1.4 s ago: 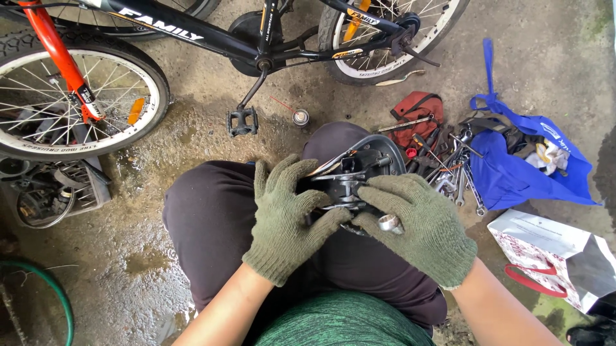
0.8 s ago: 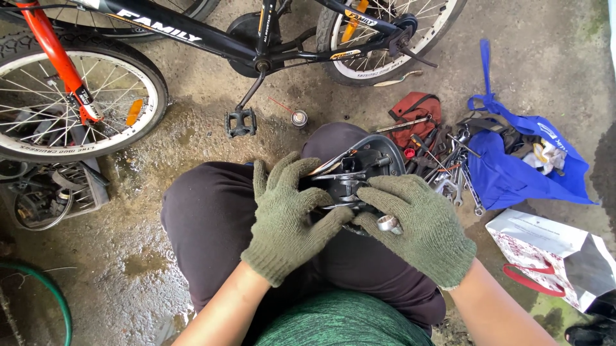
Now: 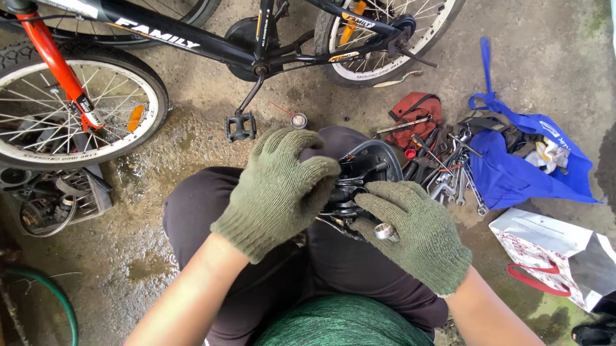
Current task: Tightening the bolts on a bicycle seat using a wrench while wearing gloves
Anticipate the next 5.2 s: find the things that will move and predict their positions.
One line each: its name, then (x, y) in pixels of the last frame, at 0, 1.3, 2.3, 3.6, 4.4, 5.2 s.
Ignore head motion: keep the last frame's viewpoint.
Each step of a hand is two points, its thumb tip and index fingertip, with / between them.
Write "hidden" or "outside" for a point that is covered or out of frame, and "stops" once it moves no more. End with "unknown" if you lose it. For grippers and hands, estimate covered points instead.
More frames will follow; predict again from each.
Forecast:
black bicycle seat: (352, 186) (346, 184) (341, 182) (344, 183) (340, 182) (339, 184)
long silver offset ring wrench: (386, 232) (387, 228) (382, 165) (388, 184) (389, 191) (381, 200)
left hand: (327, 185)/(334, 166) (348, 227)/(335, 195) (350, 218)/(338, 198) (347, 225)/(341, 201) (347, 225)/(342, 198) (348, 219)/(341, 196)
right hand: (358, 223)/(361, 197) (359, 222)/(359, 198) (359, 177)/(370, 184) (363, 191)/(356, 178) (360, 202)/(354, 178) (361, 203)/(343, 178)

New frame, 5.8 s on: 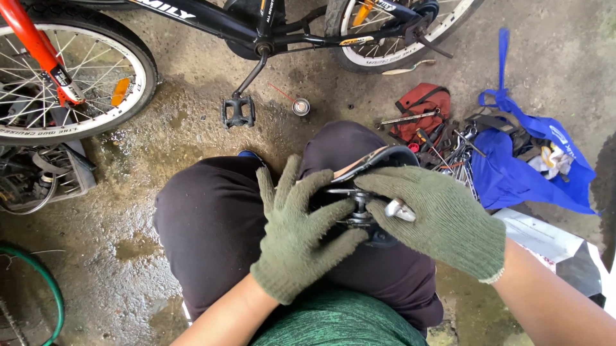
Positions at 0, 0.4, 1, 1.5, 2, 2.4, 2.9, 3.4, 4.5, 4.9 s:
black bicycle seat: (354, 194) (358, 199) (364, 199) (369, 203) (372, 200) (363, 188) (343, 186) (340, 177) (345, 172) (342, 170)
long silver offset ring wrench: (399, 210) (400, 211) (404, 203) (412, 210) (414, 250) (402, 226) (389, 214) (495, 233) (535, 218) (539, 192)
left hand: (361, 233)/(351, 205) (352, 231)/(350, 207) (355, 231)/(356, 183) (360, 233)/(359, 184) (360, 230)/(357, 181) (359, 220)/(342, 180) (344, 220)/(312, 187) (341, 204)/(306, 168) (342, 198)/(311, 165) (344, 195)/(310, 167)
right hand: (375, 209)/(364, 182) (378, 214)/(365, 183) (380, 208)/(374, 181) (381, 211)/(382, 183) (383, 243)/(399, 220) (373, 225)/(382, 205) (358, 213)/(368, 191) (487, 194)/(489, 171) (494, 214)/(496, 197) (486, 190)/(499, 177)

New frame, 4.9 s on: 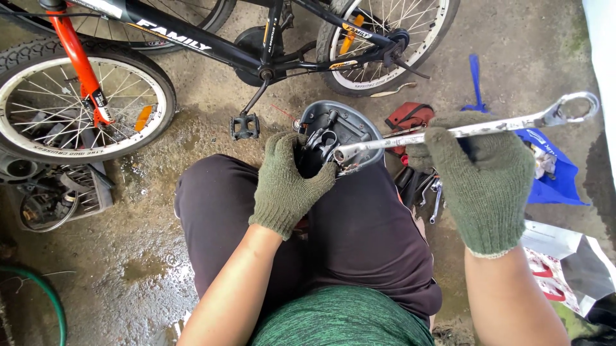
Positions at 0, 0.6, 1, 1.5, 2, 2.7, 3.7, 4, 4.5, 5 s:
long silver offset ring wrench: (467, 131) (453, 94) (418, 90) (407, 104) (428, 98) (437, 120) (419, 124) (425, 117) (383, 199) (303, 223)
left hand: (331, 166)/(303, 145) (329, 169)/(304, 142) (332, 169)/(305, 141) (344, 169)/(314, 141) (339, 169)/(311, 137) (337, 169)/(310, 137) (341, 168)/(315, 136) stops
right hand: (432, 136)/(439, 125) (431, 96)/(414, 103) (402, 91)/(387, 106) (403, 100)/(384, 116) (445, 85)/(414, 113) (450, 111)/(419, 134) (373, 139)/(371, 159) (411, 122)/(397, 148) (353, 189)/(348, 189) (337, 197)/(327, 186)

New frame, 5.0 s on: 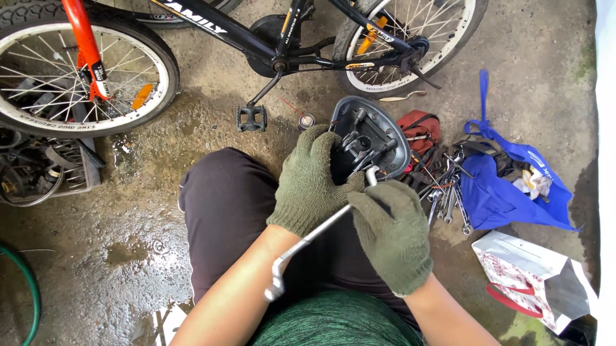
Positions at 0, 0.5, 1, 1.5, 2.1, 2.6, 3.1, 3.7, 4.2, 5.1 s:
long silver offset ring wrench: (321, 229) (322, 223) (325, 225) (320, 222) (465, 106) (476, 216) (456, 239) (484, 141) (479, 151) (445, 206)
right hand: (357, 206)/(350, 194) (378, 186)/(387, 162) (358, 191)/(348, 181) (370, 198)/(361, 183) (399, 168)/(415, 154) (404, 182)/(399, 171) (395, 214)/(393, 197) (407, 172)/(400, 173) (406, 177)/(395, 179) (387, 199)/(382, 188)

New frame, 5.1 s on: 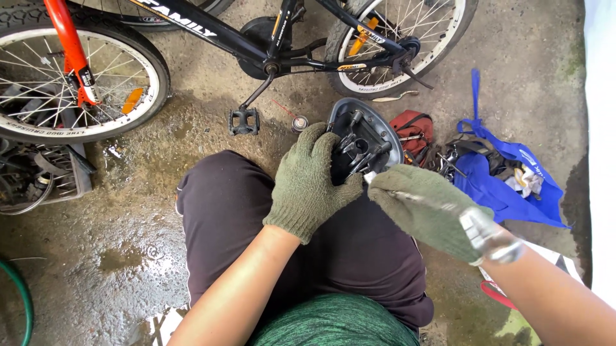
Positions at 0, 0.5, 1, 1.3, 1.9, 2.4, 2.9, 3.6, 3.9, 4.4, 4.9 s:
black bicycle seat: (356, 147) (357, 147) (361, 149) (360, 149) (362, 148) (365, 161) (363, 165) (374, 167) stops
long silver offset ring wrench: (438, 206) (450, 213) (369, 252) (368, 251) (360, 248) (424, 243) (444, 233) (448, 234) (438, 238) (442, 234) (422, 99)
left hand: (357, 176)/(338, 138) (357, 182)/(340, 138) (356, 184)/(343, 140) (355, 184)/(344, 137) (359, 187)/(346, 136) (349, 178)/(345, 140) (357, 187)/(347, 137) (358, 170)/(357, 161) (354, 165)/(353, 158) stops
right hand: (381, 199)/(375, 188) (389, 199)/(373, 178) (366, 208)/(363, 199) (364, 204)/(362, 191) (369, 204)/(361, 187) (394, 180)/(399, 173) (402, 175)/(410, 167) (413, 174)/(422, 163) (402, 180)/(407, 164) (408, 177)/(405, 161) (398, 138)/(399, 130)

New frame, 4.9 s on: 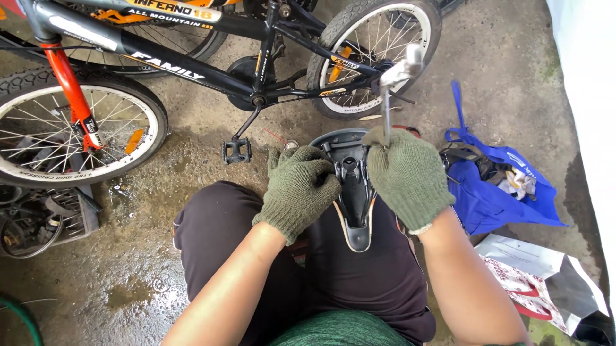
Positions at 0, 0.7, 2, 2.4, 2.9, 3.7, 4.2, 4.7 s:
long silver offset ring wrench: (387, 113) (406, 251) (394, 253) (390, 243) (392, 219) (400, 175) (393, 180) hidden
right hand: (371, 149)/(372, 142) (367, 193)/(370, 177) (368, 196)/(357, 180) (394, 198)/(392, 169) (384, 225)/(390, 195) (396, 174)/(399, 172) (400, 166)/(403, 162) (381, 178)/(384, 158)

